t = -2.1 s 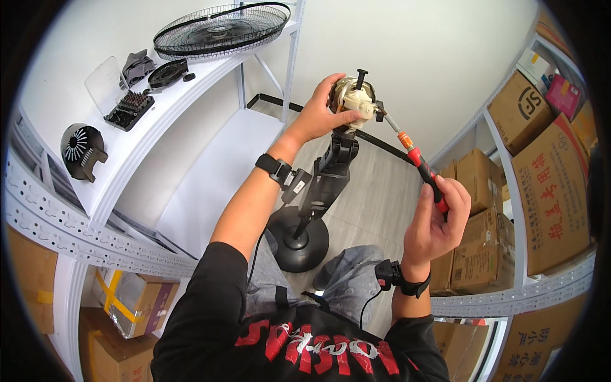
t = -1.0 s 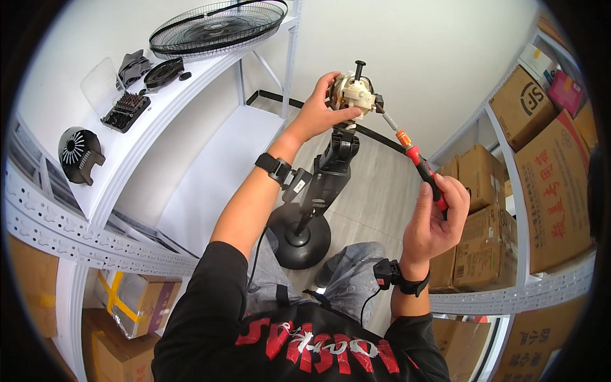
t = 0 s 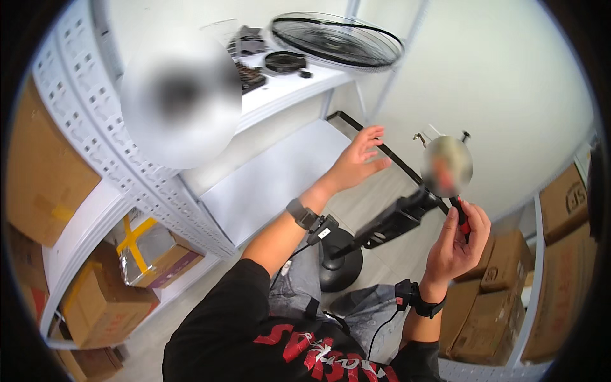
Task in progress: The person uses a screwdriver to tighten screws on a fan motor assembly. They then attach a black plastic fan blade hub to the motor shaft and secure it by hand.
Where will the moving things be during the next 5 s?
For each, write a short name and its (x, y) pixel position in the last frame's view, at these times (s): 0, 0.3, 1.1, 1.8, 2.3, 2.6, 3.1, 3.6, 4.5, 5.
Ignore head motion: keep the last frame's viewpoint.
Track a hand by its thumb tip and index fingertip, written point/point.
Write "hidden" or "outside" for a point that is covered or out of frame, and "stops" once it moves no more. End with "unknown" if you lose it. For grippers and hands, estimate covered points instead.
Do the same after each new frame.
red and black screwdriver: (451, 195) (346, 116) (244, 83) (238, 106) (219, 103) stops
small black plastic disc: (305, 74) (305, 74) (305, 74) (305, 74) (305, 74) (305, 74) (305, 74) (303, 76) (413, 234) (433, 253)
left hand: (388, 164)/(380, 129) (314, 138)/(300, 105) (245, 116)/(237, 97) (229, 133)/(227, 120) (223, 139)/(221, 123) (229, 139)/(225, 123) (241, 148)/(241, 131) (258, 149)/(261, 131) (298, 78)/(287, 64) (282, 62)/(275, 63)
right hand: (452, 211)/(464, 202) (366, 138)/(372, 128) (262, 90)/(261, 83) (257, 118)/(255, 108) (229, 121)/(223, 100) (243, 120)/(242, 105) (310, 84)/(314, 72) (311, 91)/(309, 78) (407, 245)/(412, 237) (424, 259)/(428, 251)

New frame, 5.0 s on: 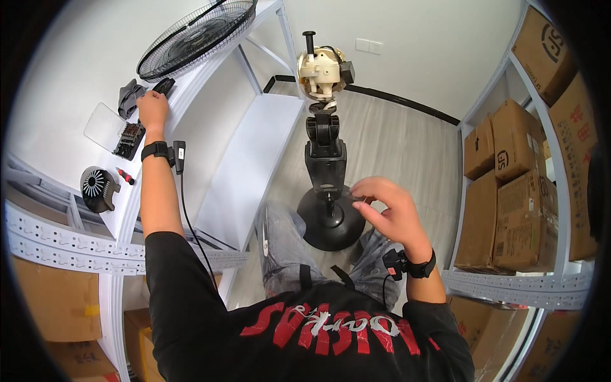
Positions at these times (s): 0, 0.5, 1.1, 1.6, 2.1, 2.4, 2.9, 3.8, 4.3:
round black vented motor cover: (162, 89) (159, 85) (243, 140) (281, 166) (299, 187) (301, 183) (299, 186) (311, 187) (301, 185)
small black plastic disc: (357, 198) (348, 190) (333, 192) (298, 184) (294, 184) (299, 184) (299, 188) (296, 188) (294, 187)
left hand: (160, 94)/(157, 98) (153, 90)/(152, 93) (225, 165)/(222, 163) (266, 199)/(259, 185) (286, 212)/(280, 167) (288, 209)/(284, 166) (295, 218)/(289, 174) (308, 227)/(295, 188) (299, 226)/(287, 175)
right hand: (358, 205)/(358, 194) (359, 196)/(359, 188) (347, 199)/(348, 189) (320, 186)/(316, 176) (319, 189)/(311, 180) (324, 192)/(317, 182) (319, 194)/(315, 183) (327, 205)/(317, 190) (319, 193)/(312, 182)

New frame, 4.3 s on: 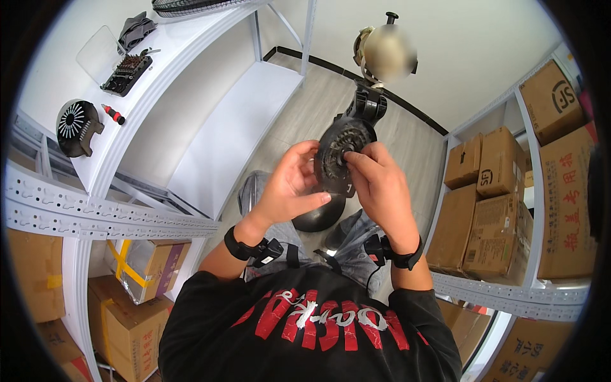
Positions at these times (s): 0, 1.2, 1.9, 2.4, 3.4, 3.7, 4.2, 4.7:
fan motor assembly: (383, 55) (383, 55) (383, 55) (383, 55) (383, 55) (383, 55) (376, 68) (377, 80)
round black vented motor cover: (343, 156) (267, 115) (248, 11) (310, 27) (231, 14) (200, 29) (188, 43) (181, 36)
small black plastic disc: (345, 156) (273, 121) (245, 31) (293, 48) hidden hidden hidden hidden
left hand: (326, 199)/(320, 143) (254, 159)/(256, 124) (184, 69)/(207, 49) (228, 77)/(239, 60) (195, 62)/(203, 42) (183, 64)/(186, 51) (180, 58)/(174, 62) (181, 50)/(164, 60)
right hand: (352, 168)/(349, 155) (285, 134)/(275, 112) (232, 68)/(246, 34) (300, 100)/(295, 54) (367, 13)/(349, 4) (395, 78)/(395, 46) (390, 102)/(396, 74) (383, 120)/(382, 99)

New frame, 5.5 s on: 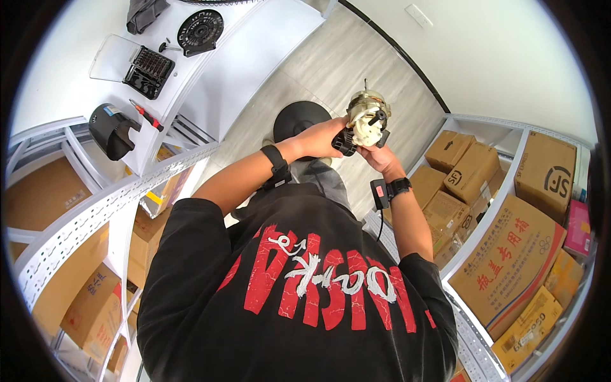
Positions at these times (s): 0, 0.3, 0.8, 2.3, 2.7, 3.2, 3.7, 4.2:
fan motor assembly: (368, 118) (377, 119) (352, 86) (401, 117) (373, 84) (362, 83) (369, 83) (367, 87)
left hand: (343, 158)/(354, 124) (345, 156)/(359, 117) (352, 120)/(353, 107) (371, 159)/(368, 106) (370, 134)/(358, 103) (357, 128)/(355, 106) (215, 40)/(208, 35) (205, 32)/(200, 34)
right hand: (358, 139)/(354, 127) (366, 135)/(363, 122) (352, 116)/(361, 113) (380, 104)/(361, 109) (376, 95)/(355, 94) (353, 119)/(348, 105) (361, 118)/(358, 103) (361, 119)/(359, 107)

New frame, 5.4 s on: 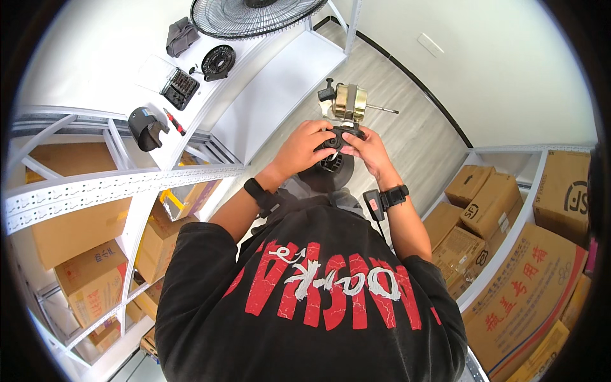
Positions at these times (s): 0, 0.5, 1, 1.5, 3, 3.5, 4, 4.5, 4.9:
left hand: (331, 152)/(333, 135) (327, 143)/(324, 125) (329, 142)/(329, 142) (329, 143)/(328, 143) (329, 154)/(336, 137) (330, 153)/(334, 138) stops

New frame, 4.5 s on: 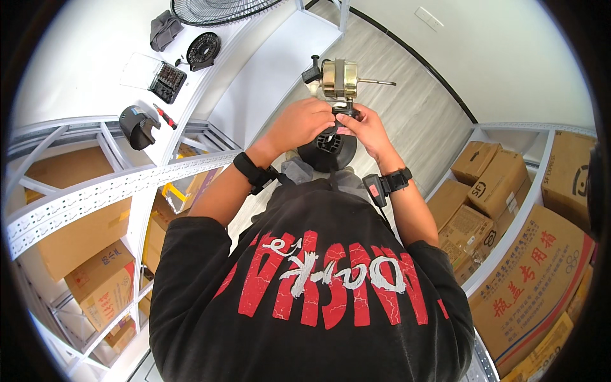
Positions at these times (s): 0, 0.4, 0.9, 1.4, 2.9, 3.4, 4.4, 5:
small black plastic disc: (330, 124) (331, 124) (330, 123) (326, 121) (325, 121) (327, 120) (324, 120) (322, 112)
left hand: (331, 126)/(331, 120) (329, 123)/(327, 118) (328, 120)/(325, 114) (329, 129)/(324, 111) (328, 118)/(319, 114) (329, 118)/(319, 123) (328, 125)/(314, 116) (318, 114)/(321, 107)

